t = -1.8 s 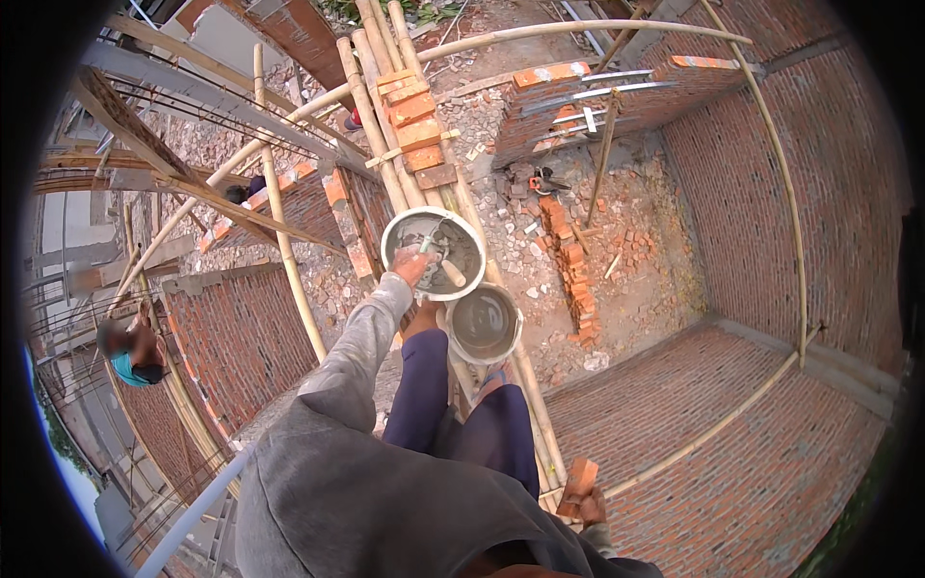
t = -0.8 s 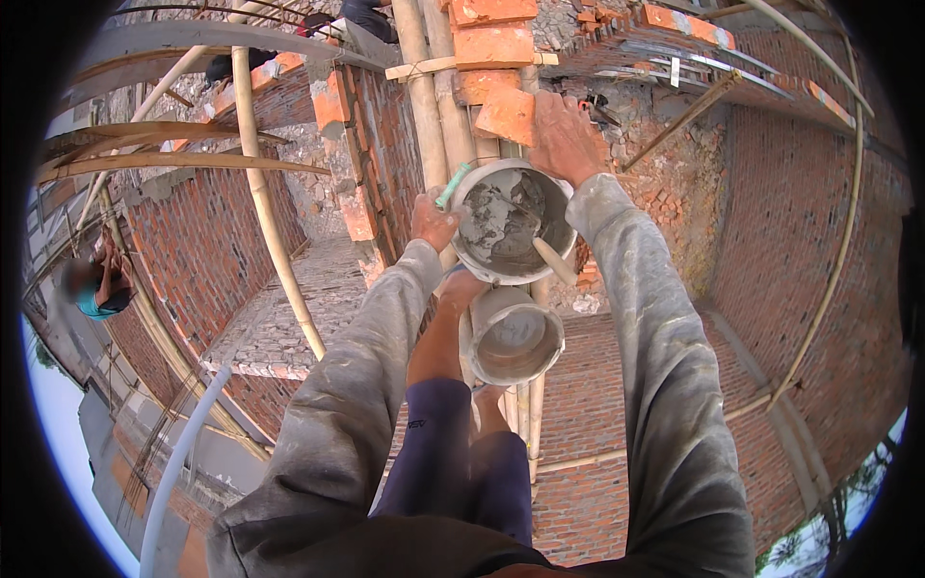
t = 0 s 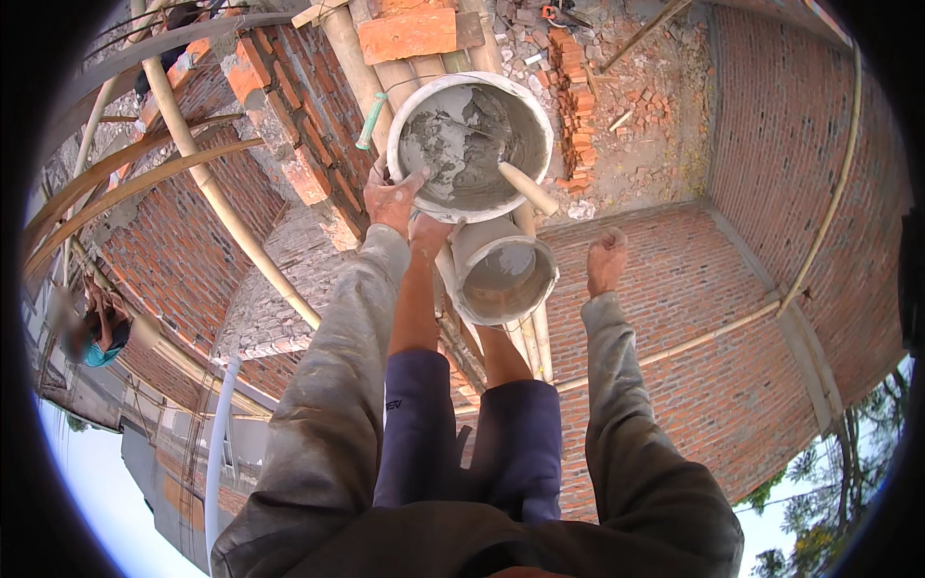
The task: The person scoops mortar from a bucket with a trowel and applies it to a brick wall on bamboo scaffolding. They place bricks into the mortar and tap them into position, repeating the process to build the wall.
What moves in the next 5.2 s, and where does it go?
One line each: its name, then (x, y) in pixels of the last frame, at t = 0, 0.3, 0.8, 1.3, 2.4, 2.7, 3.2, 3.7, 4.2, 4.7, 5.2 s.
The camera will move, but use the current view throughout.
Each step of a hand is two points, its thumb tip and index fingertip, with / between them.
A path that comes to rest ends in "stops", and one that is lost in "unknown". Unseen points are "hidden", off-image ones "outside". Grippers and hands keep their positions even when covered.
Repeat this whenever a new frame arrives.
gray bucket of muddy water: (504, 275) (503, 274) (520, 301) (547, 319) (515, 287) (551, 300) (617, 332) (649, 400) (685, 441) (734, 192) hidden
left hand: (424, 170)/(403, 150) (483, 282)/(468, 260) (482, 294)/(464, 289) (492, 288)/(482, 273) (342, 220)/(332, 208) (181, 243)/(174, 228) (368, 403)/(363, 391) (346, 418)/(340, 410) (294, 390)/(288, 380) (162, 296)/(163, 281) unknown
right hand: (594, 241)/(605, 228) (530, 283)/(542, 274) (554, 324)/(565, 318) (585, 353)/(579, 344) (571, 332)/(575, 329) (603, 359)/(614, 329) (638, 405)/(654, 365) (660, 440)/(676, 418) (680, 470)/(699, 437) (765, 356)/(771, 289) unknown

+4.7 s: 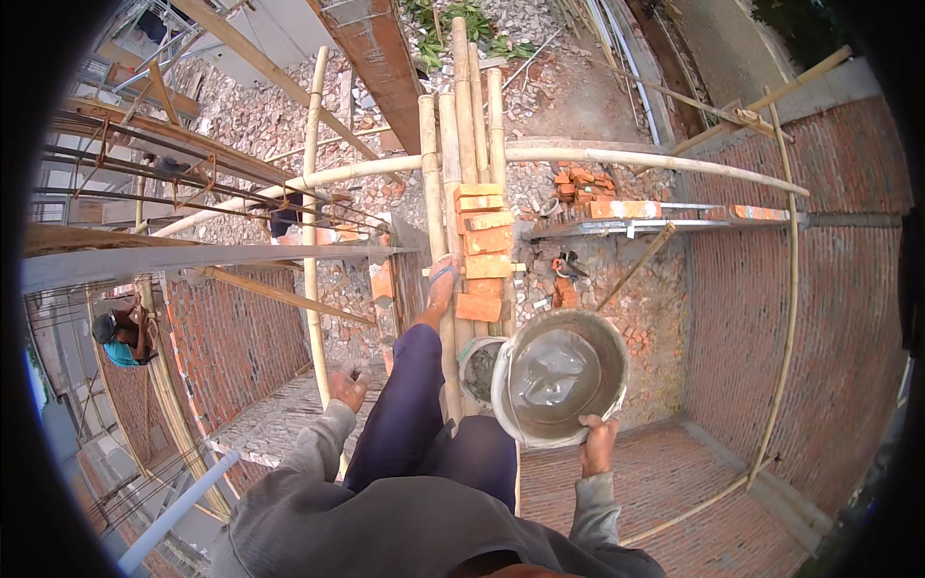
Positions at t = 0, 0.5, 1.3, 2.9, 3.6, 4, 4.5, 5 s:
gray bucket of muddy water: (561, 379) (467, 139) (460, 143) hidden hidden hidden hidden hidden
left hand: (368, 377)/(366, 372) (397, 296)/(394, 282) (383, 347)/(382, 346) (481, 337)/(481, 328) (482, 338)/(487, 326) (485, 338)/(489, 327) (466, 342)/(459, 333) (457, 348)/(453, 336)
right hand: (584, 420)/(590, 406) (502, 181)/(502, 174) (476, 164)/(483, 168) (520, 387)/(515, 389) (523, 388)/(515, 384) (526, 387)/(518, 386) (530, 373)/(528, 374) (512, 375)/(522, 365)

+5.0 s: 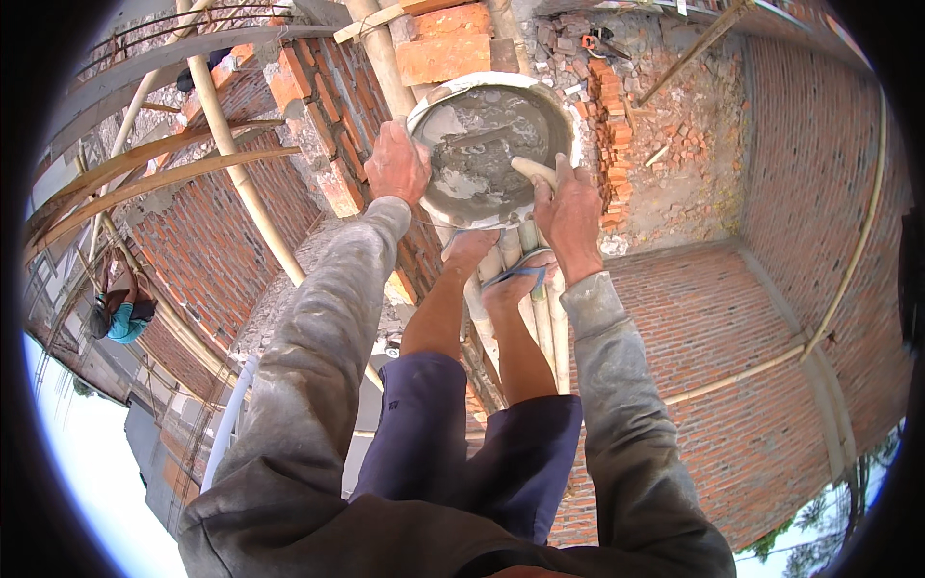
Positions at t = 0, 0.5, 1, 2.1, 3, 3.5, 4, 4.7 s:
wooden-handled trowel: (523, 166) (520, 188) (496, 139) (482, 149) (501, 181) (445, 200) (503, 201) (499, 163)
left hand: (415, 142)/(402, 121) (412, 137)/(398, 112) (409, 136)/(401, 116) (416, 141)/(420, 116) (415, 129)/(424, 107) (413, 121)/(424, 105) (414, 121)/(425, 107) (247, 30)/(257, 19)
right hand: (536, 179)/(555, 157) (490, 170)/(497, 173) (459, 137)/(480, 137) (460, 156)/(487, 161) (495, 173)/(509, 181) (437, 209)/(458, 199) (546, 203)/(552, 206) (495, 168)/(524, 167)

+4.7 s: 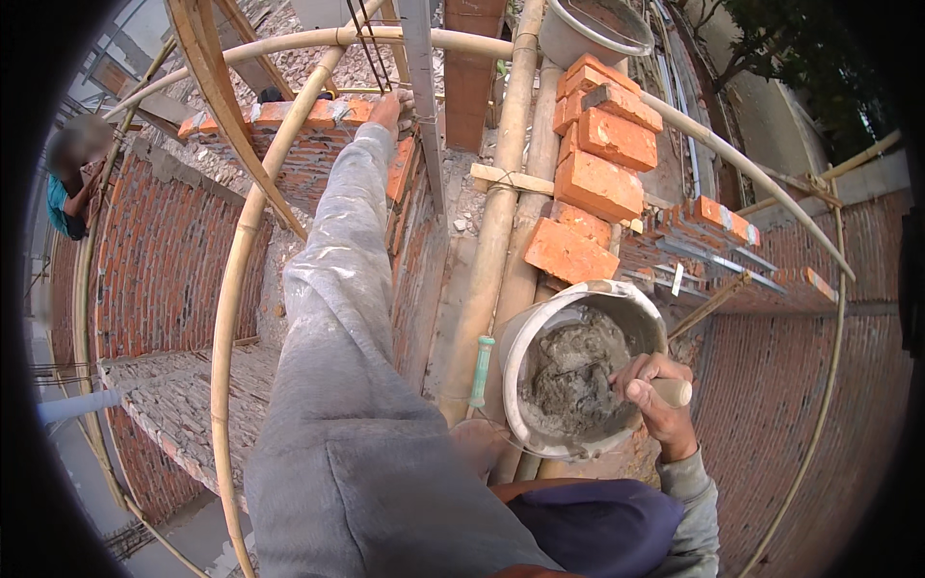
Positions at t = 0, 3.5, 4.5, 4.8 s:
right hand: (629, 385)/(645, 394) (605, 400)/(634, 397) (612, 394)/(631, 394) (614, 392)/(634, 397)

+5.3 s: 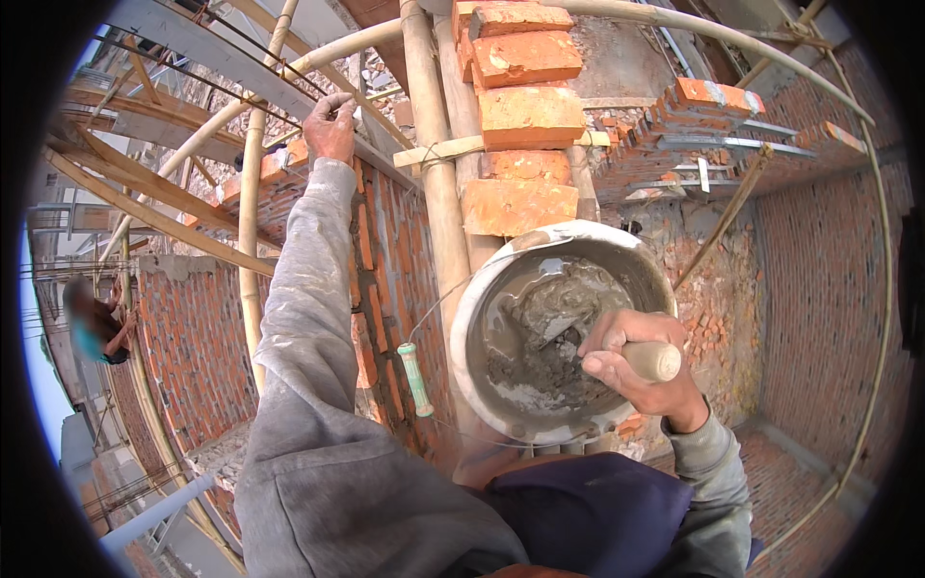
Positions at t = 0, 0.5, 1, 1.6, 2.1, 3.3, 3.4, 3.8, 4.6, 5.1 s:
thin mason's string line: hidden hidden (382, 134) (363, 122) (333, 99) (348, 124) (348, 122) (345, 99) (355, 110) (351, 121)
left hand: (353, 105)/(351, 99) (383, 151)/(372, 135) (399, 149)/(384, 125) (355, 158)/(357, 146) (303, 100)/(324, 93) (349, 182)/(345, 177) (353, 179)/(355, 176) (311, 130)/(314, 126) (321, 125)/(327, 121) (323, 135)/(327, 132)
right hand: (589, 361)/(615, 364) (751, 316)/(643, 256) (374, 123)/(397, 132) (385, 120)/(382, 114) (372, 107)/(340, 95) (371, 114)/(366, 114) (368, 110)/(363, 108) (387, 90)/(379, 90) (406, 109)/(393, 105) (398, 142)/(391, 135)

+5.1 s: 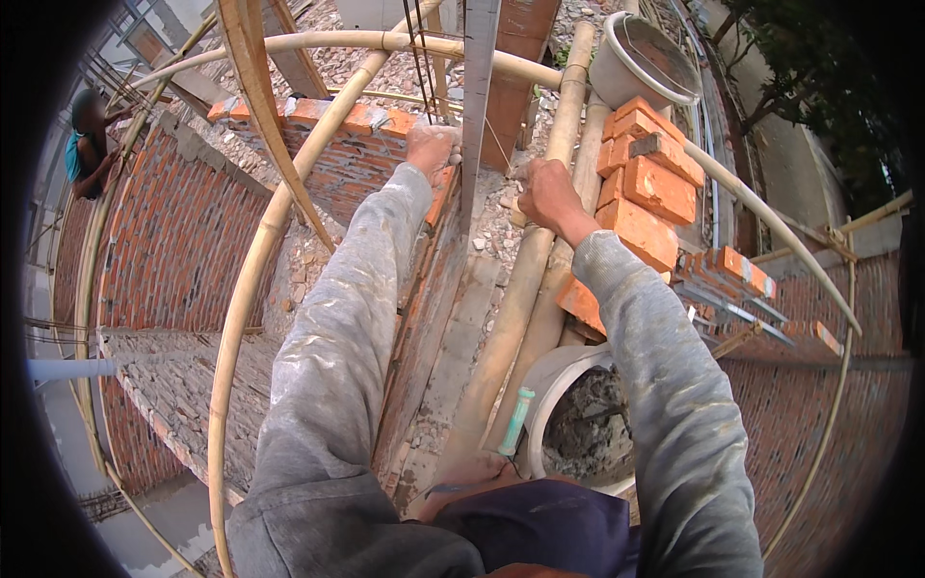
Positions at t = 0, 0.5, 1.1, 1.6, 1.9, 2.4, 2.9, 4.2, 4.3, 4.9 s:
thin mason's string line: (496, 142) (481, 171) (478, 185) (480, 193) (471, 155) (455, 151) (427, 112) (521, 99) (520, 100) (499, 105)
left hand: (458, 133)/(462, 133) (461, 139)/(455, 137) (470, 161)/(473, 166) (482, 186)/(483, 190) (457, 179)/(459, 183) (433, 174)/(432, 179) (388, 123)/(387, 124) (479, 81)/(479, 81) (480, 79)/(481, 79) (482, 35)/(499, 62)
right hand: (529, 190)/(524, 179) (496, 210)/(497, 200) (493, 217)/(489, 197) (493, 226)/(486, 212) (483, 229)/(480, 225) (524, 222)/(525, 218) (644, 260)/(639, 251) (601, 166)/(600, 148) (591, 160)/(589, 142) (517, 108)/(534, 83)

